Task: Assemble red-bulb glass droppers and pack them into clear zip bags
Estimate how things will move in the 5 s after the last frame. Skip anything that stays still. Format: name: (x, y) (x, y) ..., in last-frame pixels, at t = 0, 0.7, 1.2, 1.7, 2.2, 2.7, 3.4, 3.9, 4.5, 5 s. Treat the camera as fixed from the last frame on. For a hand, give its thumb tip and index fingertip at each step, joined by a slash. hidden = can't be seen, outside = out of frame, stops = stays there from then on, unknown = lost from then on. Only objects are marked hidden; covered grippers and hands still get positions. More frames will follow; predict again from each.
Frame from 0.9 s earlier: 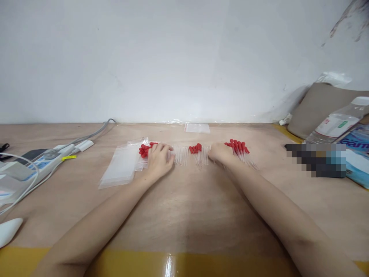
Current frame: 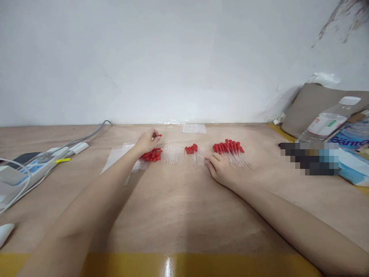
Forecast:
red rubber bulb: (159, 136) (181, 169) (183, 175) (183, 177) (184, 172) (221, 145) hidden hidden hidden hidden
clear glass dropper tube: (204, 158) (193, 168) (192, 174) (192, 177) (195, 175) hidden hidden hidden hidden hidden
red rubber bulb: hidden hidden hidden hidden hidden hidden hidden hidden (168, 143) (182, 168)
clear glass dropper tube: hidden hidden hidden hidden hidden hidden hidden hidden (201, 153) (194, 167)
left hand: (159, 138)/(159, 138) (184, 171)/(185, 168) (186, 177)/(187, 177) (187, 178)/(187, 178) (185, 175)/(187, 165) (183, 175)/(186, 170) (165, 152)/(164, 155) (154, 147)/(150, 146) (168, 145)/(171, 143) (185, 171)/(185, 169)
right hand: (208, 162)/(204, 161) (197, 171)/(193, 170) (196, 174)/(193, 174) (193, 176)/(194, 180) (196, 173)/(197, 178) (221, 148)/(224, 153) (202, 154)/(206, 155) (203, 152)/(204, 154) (205, 156)/(200, 154) (200, 170)/(197, 170)

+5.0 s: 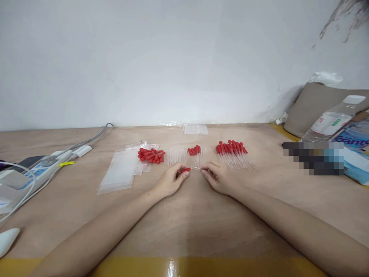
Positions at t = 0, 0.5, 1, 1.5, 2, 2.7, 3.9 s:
red rubber bulb: (186, 169) (187, 175) (186, 179) (190, 168) (215, 149) hidden (210, 149)
clear glass dropper tube: (198, 168) (197, 175) (196, 178) (200, 172) hidden hidden (216, 159)
left hand: (188, 172)/(189, 171) (190, 176)/(192, 177) (191, 180)/(192, 180) (188, 175)/(190, 166) (187, 175)/(188, 170) (163, 152)/(162, 153) (189, 172)/(191, 171)
right hand: (204, 172)/(201, 172) (202, 176)/(199, 177) (201, 176)/(197, 179) (203, 171)/(205, 175) (216, 152)/(219, 156) (204, 155)/(205, 156) (203, 174)/(198, 173)

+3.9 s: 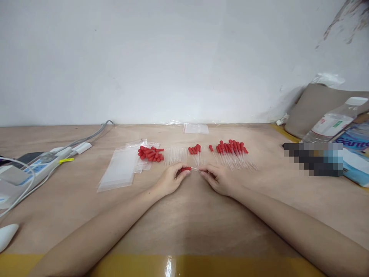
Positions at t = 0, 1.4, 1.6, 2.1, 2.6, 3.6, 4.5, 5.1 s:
red rubber bulb: (186, 168) (188, 174) (208, 143) (215, 147) hidden hidden hidden hidden
clear glass dropper tube: (198, 170) (198, 177) (216, 151) hidden hidden hidden hidden hidden
red rubber bulb: hidden hidden hidden hidden hidden (187, 169) (190, 177) (189, 174)
left hand: (189, 171)/(191, 170) (190, 177)/(191, 172) (175, 160)/(174, 154) (164, 155)/(163, 155) (165, 152)/(167, 152) (190, 170)/(191, 170) (194, 180)/(195, 178) (193, 176)/(193, 175)
right hand: (203, 173)/(198, 172) (201, 176)/(200, 180) (215, 151)/(215, 157) (213, 149)/(218, 152) (202, 155)/(204, 157) (205, 176)/(199, 173) (200, 176)/(198, 181) (202, 176)/(200, 176)

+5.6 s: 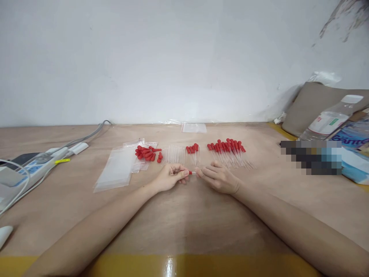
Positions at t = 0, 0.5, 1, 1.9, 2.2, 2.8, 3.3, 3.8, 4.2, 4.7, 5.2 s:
red rubber bulb: (189, 172) (185, 176) (184, 177) (212, 140) hidden hidden hidden hidden hidden hidden hidden
clear glass dropper tube: (196, 173) (195, 177) (195, 177) (219, 148) hidden hidden hidden hidden hidden hidden hidden
red rubber bulb: hidden hidden hidden hidden hidden hidden (183, 168) (185, 169) (187, 167) (185, 170) (188, 177)
clear glass dropper tube: hidden hidden hidden hidden hidden hidden (203, 156) (201, 165) (200, 168) (197, 170) (197, 177)
left hand: (191, 173)/(189, 177) (192, 177)/(193, 180) (191, 179)/(192, 180) (163, 153)/(163, 151) (154, 150)/(155, 150) (163, 156)/(159, 157) (180, 169)/(183, 169) (184, 172)/(184, 171) (184, 171)/(185, 167) (189, 172)/(191, 169) (191, 179)/(193, 180)
right hand: (202, 176)/(197, 175) (196, 177)/(195, 181) (197, 177)/(195, 180) (214, 149)/(216, 154) (213, 149)/(216, 147) (199, 153)/(201, 154) (209, 162)/(206, 158) (207, 169)/(203, 168) (205, 172)/(201, 172) (202, 174)/(199, 174) (204, 175)/(199, 176)

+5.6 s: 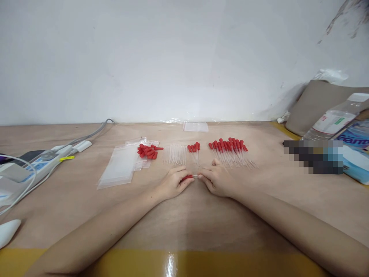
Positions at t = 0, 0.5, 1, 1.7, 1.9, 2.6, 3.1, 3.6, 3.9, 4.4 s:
red rubber bulb: (188, 177) (193, 167) (213, 144) hidden hidden hidden hidden hidden hidden hidden
small bunch of red-bulb droppers: (194, 148) (194, 148) (194, 148) (195, 147) (197, 148) (202, 146) (203, 146) (208, 147) stops
left hand: (193, 179)/(193, 179) (190, 178)/(191, 165) (180, 170)/(179, 170) (178, 170)/(178, 171) (178, 170)/(177, 171) (178, 170)/(178, 171) (190, 151)/(193, 147) (201, 145)/(205, 146) (203, 142)/(206, 140) (206, 154)/(201, 153)
right hand: (201, 175)/(200, 179) (203, 170)/(207, 177) (212, 148)/(216, 151) (197, 149)/(195, 147) (200, 150)/(202, 148) (209, 144)/(212, 146) (213, 157)/(215, 156) (213, 151)/(216, 151) (211, 149)/(215, 150) (211, 157)/(215, 153)

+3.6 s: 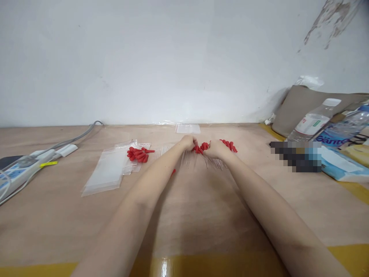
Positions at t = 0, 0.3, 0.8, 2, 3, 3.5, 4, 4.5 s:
red rubber bulb: (174, 172) (174, 172) hidden (172, 173) (173, 168) (175, 171) (178, 178) (176, 179)
clear glass dropper tube: hidden hidden hidden hidden (189, 168) (186, 173) (186, 178) (185, 178)
left hand: (193, 148)/(197, 148) (195, 144)/(197, 142) (198, 156)/(193, 155) (174, 177)/(170, 174) (174, 171)/(175, 169) (177, 174)/(179, 173) (179, 179)/(182, 182) (180, 181)/(181, 181)
right hand: (205, 153)/(208, 153) (202, 151)/(206, 153) (203, 160)/(207, 155) (183, 152)/(186, 153) (196, 170)/(191, 168) (192, 176)/(187, 173) (191, 177)/(187, 177) (190, 178)/(192, 183)

